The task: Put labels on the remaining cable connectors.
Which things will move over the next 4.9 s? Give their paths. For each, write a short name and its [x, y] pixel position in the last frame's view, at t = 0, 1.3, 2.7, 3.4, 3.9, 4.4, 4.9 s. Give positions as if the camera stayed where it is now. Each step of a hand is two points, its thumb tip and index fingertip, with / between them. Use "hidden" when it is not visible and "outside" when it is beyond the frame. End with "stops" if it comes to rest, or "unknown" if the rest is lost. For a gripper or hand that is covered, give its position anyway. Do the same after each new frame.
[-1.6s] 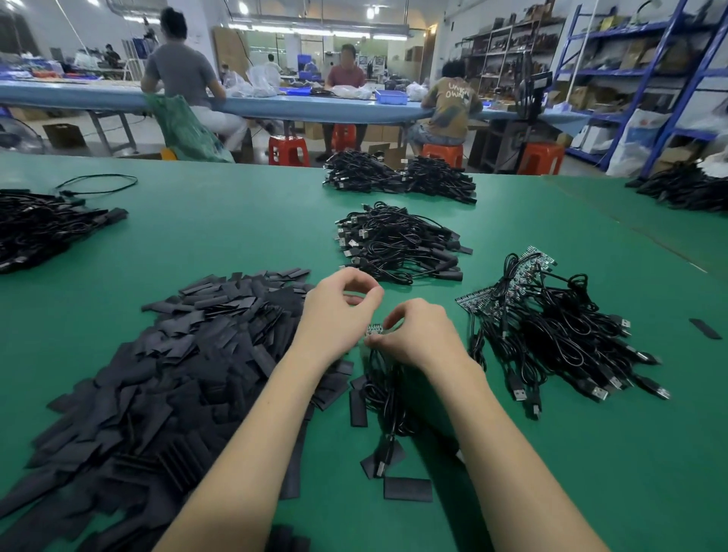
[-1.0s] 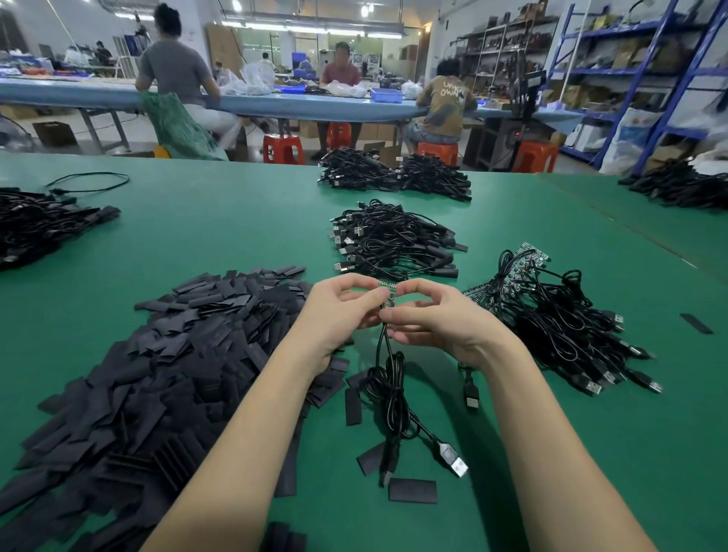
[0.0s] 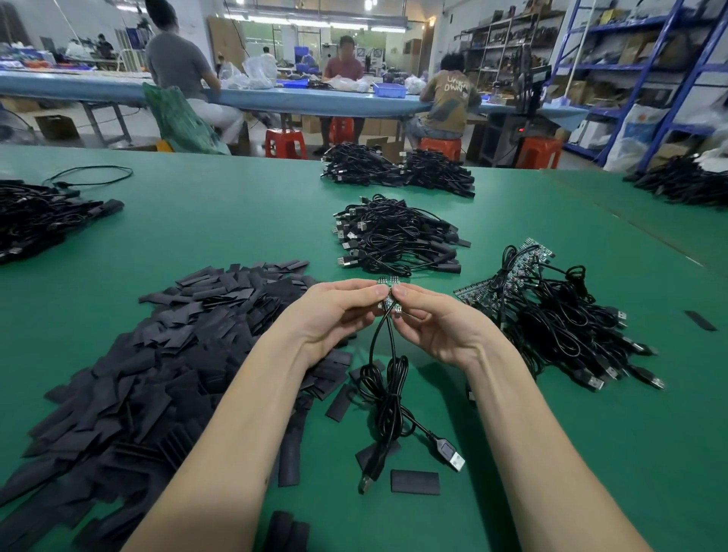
black USB cable with small circuit board: [380, 390] [385, 342] [322, 359] [316, 367] stops
black USB cable with small circuit board: [390, 407] [418, 395] stops
flat black sleeve label: hidden hidden [344, 337] [385, 304] [418, 279] [429, 270] [426, 272]
left hand: [389, 295]/[393, 292] [398, 299]/[403, 306] [349, 260]/[351, 280] [366, 279]/[368, 281] [381, 283]/[385, 283] stops
right hand: [390, 296]/[388, 291] [409, 261]/[411, 263] [346, 337]/[341, 330] [383, 305]/[390, 305] [403, 291]/[417, 285] [417, 277]/[418, 262] [413, 278]/[415, 265]

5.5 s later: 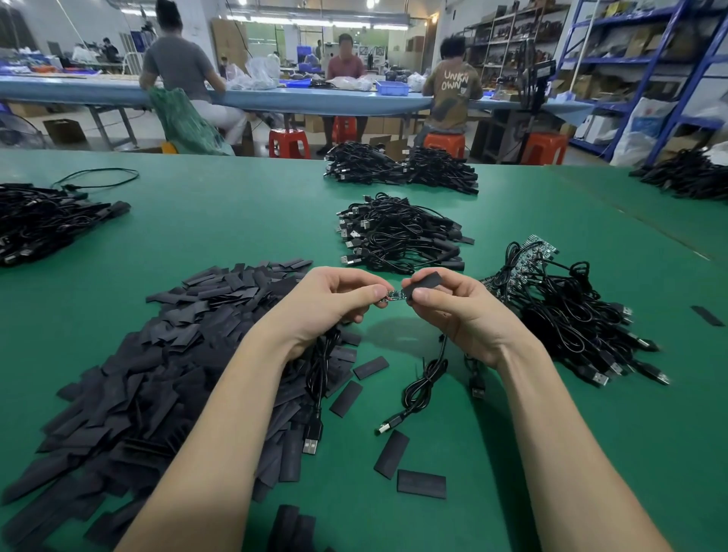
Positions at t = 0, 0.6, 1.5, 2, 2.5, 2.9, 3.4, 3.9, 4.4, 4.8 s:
black USB cable with small circuit board: [321, 366] [325, 361] [345, 366] [347, 365] [348, 361] [353, 355] [365, 332] [399, 329] [397, 259] [411, 225]
flat black sleeve label: [422, 285] [416, 273] [412, 271] [408, 273] [404, 269] [399, 266] [411, 263] [447, 251] [466, 225] hidden
left hand: [384, 289]/[391, 292] [386, 281]/[381, 281] [394, 288]/[395, 277] [393, 291]/[392, 283] [389, 286]/[388, 279] [388, 282]/[387, 274] [399, 287]/[394, 276] [406, 322]/[395, 299] [398, 256]/[408, 243] [403, 214]/[412, 210]
right hand: [413, 299]/[413, 281] [410, 280]/[403, 268] [408, 269]/[402, 268] [404, 275]/[396, 272] [398, 268]/[392, 263] [400, 258]/[402, 243] [420, 251]/[423, 238] [458, 245]/[460, 241] [424, 318]/[428, 307] [419, 311]/[423, 307]

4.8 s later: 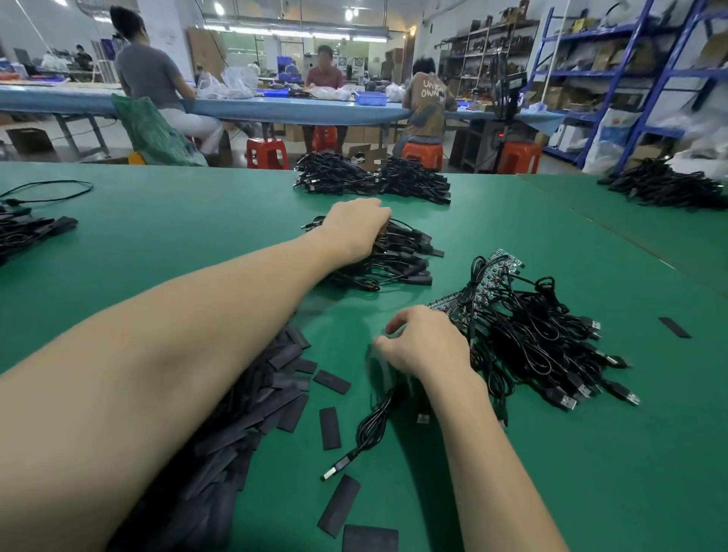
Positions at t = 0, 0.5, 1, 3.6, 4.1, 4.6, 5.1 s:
black USB cable with small circuit board: [373, 241] [374, 250] [351, 253] hidden hidden hidden hidden
black USB cable with small circuit board: [375, 425] [375, 425] [384, 425] [320, 399] [305, 398] [291, 413] [285, 409]
flat black sleeve label: hidden hidden hidden hidden [365, 324] [368, 329] [393, 302]
left hand: [364, 230]/[374, 225] [370, 252]/[368, 243] [351, 308]/[352, 312] [337, 321]/[353, 317] [335, 312]/[348, 298] [348, 327]/[347, 317] [355, 331]/[354, 321]
right hand: [380, 335]/[386, 329] [390, 334]/[394, 332] [385, 346]/[391, 327] [330, 268]/[329, 264] [347, 331]/[365, 322] [350, 335]/[358, 320] [376, 305]/[383, 295]

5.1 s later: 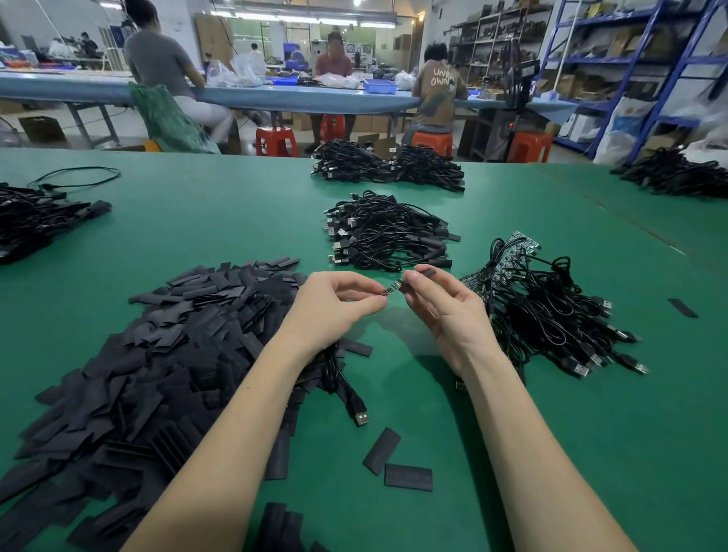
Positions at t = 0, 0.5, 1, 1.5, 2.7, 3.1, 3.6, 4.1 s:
black USB cable with small circuit board: [331, 364] [330, 366] [326, 366] [333, 363] [342, 357] stops
flat black sleeve label: [422, 275] [419, 276] [412, 287] [414, 281] [405, 282] [400, 283] [396, 281] [393, 281]
right hand: [407, 278]/[413, 269] [407, 277]/[412, 271] [405, 293]/[406, 282] [408, 281]/[404, 275] [397, 278]/[392, 286] [391, 277]/[385, 283] [397, 271]/[400, 262] [396, 269]/[400, 261]

